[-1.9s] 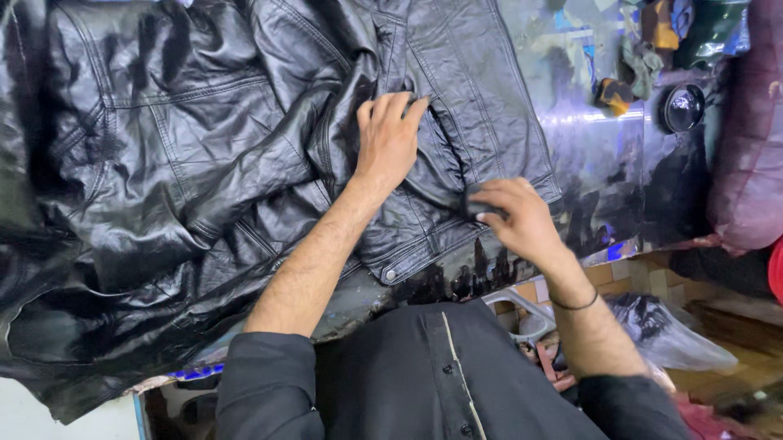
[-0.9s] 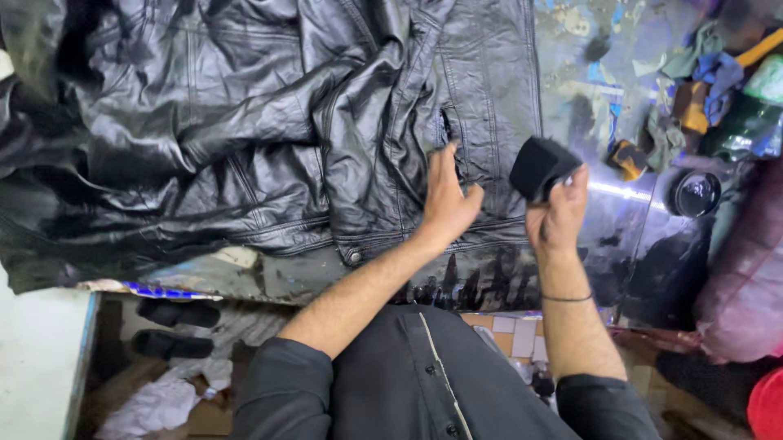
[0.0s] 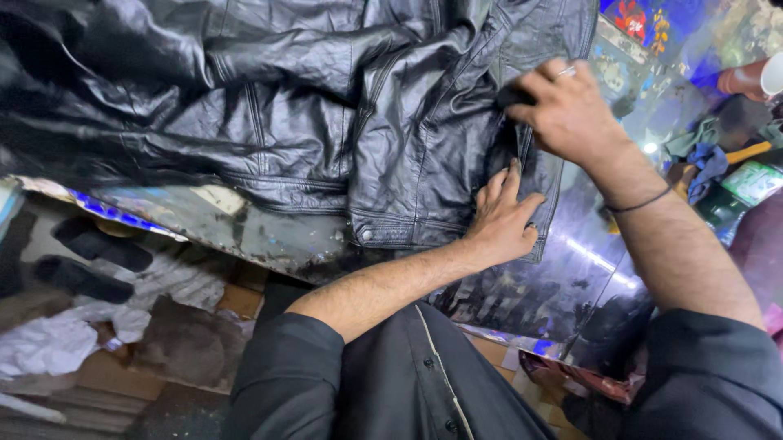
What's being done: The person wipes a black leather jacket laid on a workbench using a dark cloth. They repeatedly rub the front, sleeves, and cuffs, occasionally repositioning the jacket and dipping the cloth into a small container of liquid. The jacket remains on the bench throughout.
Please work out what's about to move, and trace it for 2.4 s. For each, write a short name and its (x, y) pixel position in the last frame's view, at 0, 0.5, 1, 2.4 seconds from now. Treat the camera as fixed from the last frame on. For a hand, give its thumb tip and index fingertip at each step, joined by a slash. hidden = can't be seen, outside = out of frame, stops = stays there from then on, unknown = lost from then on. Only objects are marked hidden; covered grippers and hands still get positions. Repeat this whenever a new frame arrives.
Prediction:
black leather jacket: (306, 110) (313, 107) (319, 99) (429, 48)
black sponge pad: (514, 95) (503, 148) (499, 162) (543, 103)
left hand: (528, 230)/(540, 198) (520, 236)/(533, 203) (467, 245)/(480, 227) (459, 228)/(462, 175)
right hand: (524, 134)/(504, 121) (520, 161)/(505, 154) (514, 184)/(504, 176) (545, 133)/(526, 115)

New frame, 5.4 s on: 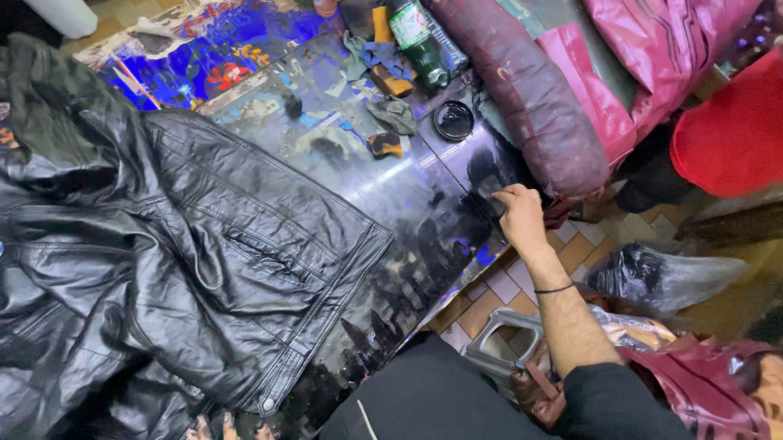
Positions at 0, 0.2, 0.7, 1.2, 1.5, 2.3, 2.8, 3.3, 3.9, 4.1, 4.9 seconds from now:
black sponge pad: (493, 205) (494, 202) (497, 195) (501, 187) stops
grey-green rag: (391, 116) (391, 116) (395, 103) (350, 163) (370, 147) (356, 185) (356, 185) (342, 261) (353, 293) (358, 290) (421, 108)
black-stained yellow sponge: (384, 144) (384, 144) (384, 144) (384, 144) (384, 144) (369, 120) (408, 100) (339, 150) stops
left hand: (252, 413)/(210, 409) (247, 414)/(207, 409) (235, 414)/(201, 408) (236, 414)/(206, 405) (237, 412)/(208, 403) (230, 411)/(200, 404) (244, 398)/(214, 389) (301, 346)/(287, 332) (319, 334)/(315, 324) (318, 333)/(314, 321) (77, 359)/(41, 347)
right hand: (509, 204)/(495, 194) (474, 170)/(473, 161) (399, 96)/(400, 88) (366, 171)/(359, 160) (387, 151)/(382, 141) (392, 131)/(385, 120) (430, 109)/(428, 97) (353, 256)/(352, 245) (352, 308)/(349, 296) (349, 293)/(344, 294) (320, 223)/(316, 195)

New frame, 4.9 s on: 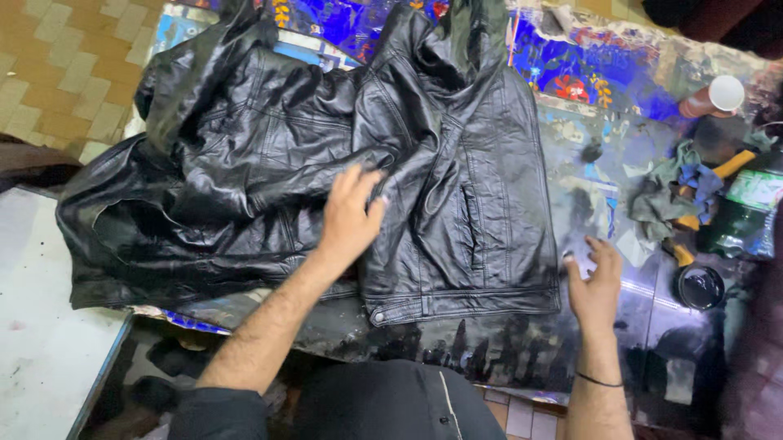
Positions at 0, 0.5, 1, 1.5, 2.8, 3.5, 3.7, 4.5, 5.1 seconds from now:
black leather jacket: (330, 183) (343, 186) (329, 156) (291, 187) (372, 215) (379, 228) (383, 227) (423, 267) (422, 270)
black sponge pad: (674, 379) (674, 379) (674, 379) (674, 379) (674, 379) (674, 379) (674, 379) (745, 418) (729, 417)
left hand: (382, 202)/(378, 177) (292, 137)/(282, 103) (280, 131)/(278, 105) (270, 28)/outside (568, 359)/(587, 344) (594, 352)/(607, 334) (596, 365)/(613, 347) (597, 354)/(613, 339) (600, 352)/(617, 338)
right hand: (568, 262)/(588, 241) (551, 262)/(574, 254) (528, 265)/(537, 261) (544, 352)/(557, 335) (618, 375)/(626, 360) (616, 365)/(610, 349) (615, 358)/(614, 348) outside outside

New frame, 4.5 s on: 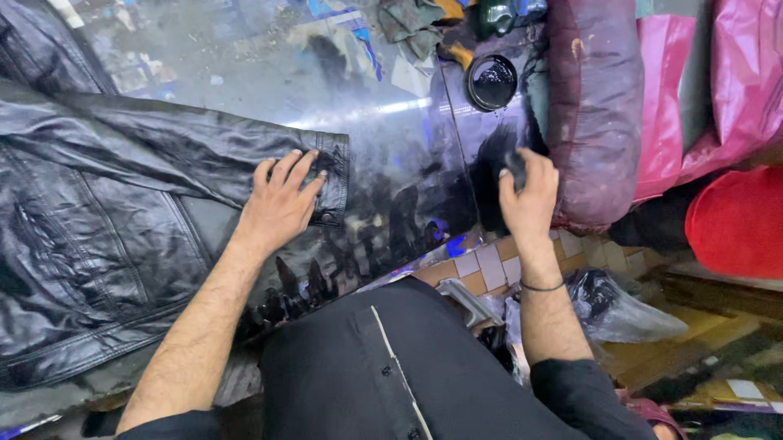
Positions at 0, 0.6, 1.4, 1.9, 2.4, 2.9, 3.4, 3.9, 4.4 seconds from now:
black leather jacket: (92, 208) (89, 217) (103, 238) (112, 251) (110, 252) (80, 247) (62, 234) (84, 235) (68, 245)
black sponge pad: (515, 169) (506, 176) (373, 153) (354, 207) (357, 208) (359, 114) (397, 114) (421, 188) (379, 141)
left hand: (314, 201)/(321, 175) (314, 198)/(321, 172) (327, 216)/(332, 168) (322, 216)/(332, 161) (323, 217)/(332, 163) (322, 217)/(325, 171) (319, 155)/(317, 134) (317, 218)/(321, 207) (313, 228)/(317, 210)
right hand: (508, 171)/(520, 151) (520, 191)/(506, 173) (376, 178)/(352, 169) (358, 210)/(340, 207) (362, 219)/(340, 210) (361, 142)/(341, 130) (393, 131)/(392, 109) (423, 200)/(427, 178) (363, 172)/(348, 161)

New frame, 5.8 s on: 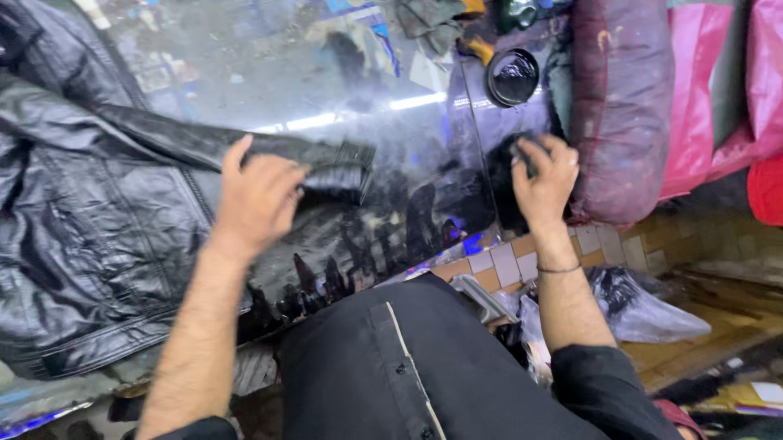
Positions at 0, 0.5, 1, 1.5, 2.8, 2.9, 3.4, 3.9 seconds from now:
black leather jacket: (110, 214) (115, 216) (107, 229) (15, 243) outside outside outside outside
black sponge pad: (527, 154) (563, 92) (508, 171) (509, 178) (378, 189) (380, 187) (363, 204) (300, 213)
left hand: (299, 193)/(303, 173) (305, 146)/(313, 120) (313, 233)/(314, 197) (294, 208)/(300, 199) (289, 137)/(275, 120) (284, 138)/(269, 128) (283, 151)/(288, 116) (287, 161)/(299, 120)
right hand: (520, 157)/(524, 138) (547, 108)/(556, 83) (515, 180)/(516, 165) (510, 186)/(512, 168) (397, 199)/(372, 160) (398, 195)/(371, 159) (367, 213)/(368, 178) (297, 231)/(294, 192)

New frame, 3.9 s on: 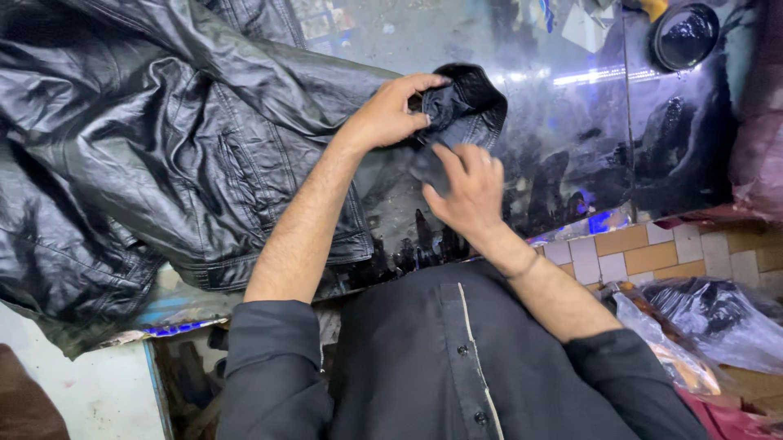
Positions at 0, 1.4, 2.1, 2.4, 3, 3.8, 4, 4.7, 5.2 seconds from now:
black leather jacket: (165, 153) (195, 170) (195, 163) (198, 165) (200, 165) (202, 161) (202, 164) (178, 159) (180, 171)
black sponge pad: (438, 169) (461, 169) (499, 148) (516, 173) (468, 192) (447, 210) (477, 183) (468, 230) (474, 170)
left hand: (426, 118)/(444, 78) (427, 166)/(426, 146) (421, 167)/(418, 150) (403, 164)/(422, 145) (427, 186)/(435, 172) (412, 185)/(425, 175) (411, 188)/(426, 175) (433, 167)/(454, 157) (409, 199)/(440, 156)
right hand: (430, 187)/(438, 147) (461, 181)/(446, 170) (488, 173)/(481, 155) (505, 191)/(516, 171) (466, 211)/(459, 189) (453, 211)/(443, 201) (457, 206)/(448, 198) (470, 236)/(469, 211) (473, 189)/(467, 167)

